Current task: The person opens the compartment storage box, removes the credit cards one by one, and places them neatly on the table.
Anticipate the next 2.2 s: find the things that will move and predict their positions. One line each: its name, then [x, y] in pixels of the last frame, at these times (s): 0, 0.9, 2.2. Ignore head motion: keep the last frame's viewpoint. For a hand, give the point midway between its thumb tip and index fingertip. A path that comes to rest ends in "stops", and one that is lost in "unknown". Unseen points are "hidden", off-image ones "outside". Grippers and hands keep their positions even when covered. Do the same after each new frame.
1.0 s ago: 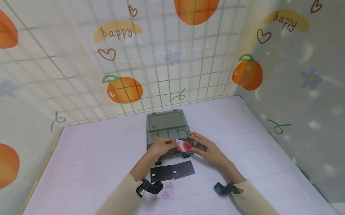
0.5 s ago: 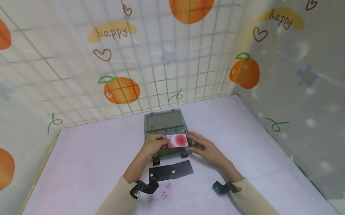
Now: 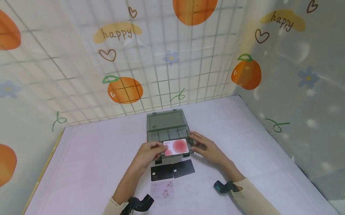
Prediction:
red and white credit card: [176, 147] [186, 181] [188, 185]
left hand: [166, 149] [177, 180] [177, 182]

